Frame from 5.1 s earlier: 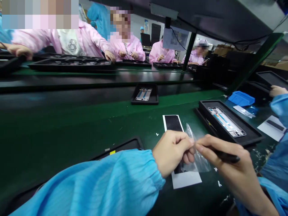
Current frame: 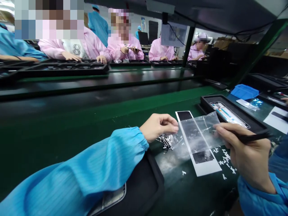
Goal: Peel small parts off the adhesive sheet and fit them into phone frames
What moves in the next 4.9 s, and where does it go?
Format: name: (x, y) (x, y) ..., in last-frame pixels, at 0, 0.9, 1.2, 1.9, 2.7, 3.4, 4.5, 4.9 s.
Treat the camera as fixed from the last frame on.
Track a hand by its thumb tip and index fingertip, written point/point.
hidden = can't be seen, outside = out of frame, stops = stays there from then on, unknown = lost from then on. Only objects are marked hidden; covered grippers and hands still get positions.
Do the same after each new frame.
clear plastic bag: hidden (208, 137) (210, 136) (203, 134) (200, 139) (192, 141) (195, 143) (196, 145)
black tweezers: hidden (265, 150) outside (265, 150) (255, 158) (239, 155) (260, 153) (258, 155)
left hand: (179, 130)/(178, 128) (188, 127)/(181, 131) (188, 131)/(180, 129) (181, 127)/(176, 134) (198, 146)/(188, 141) (205, 148)/(211, 146) (175, 169)/(212, 152) (196, 146)/(207, 150)

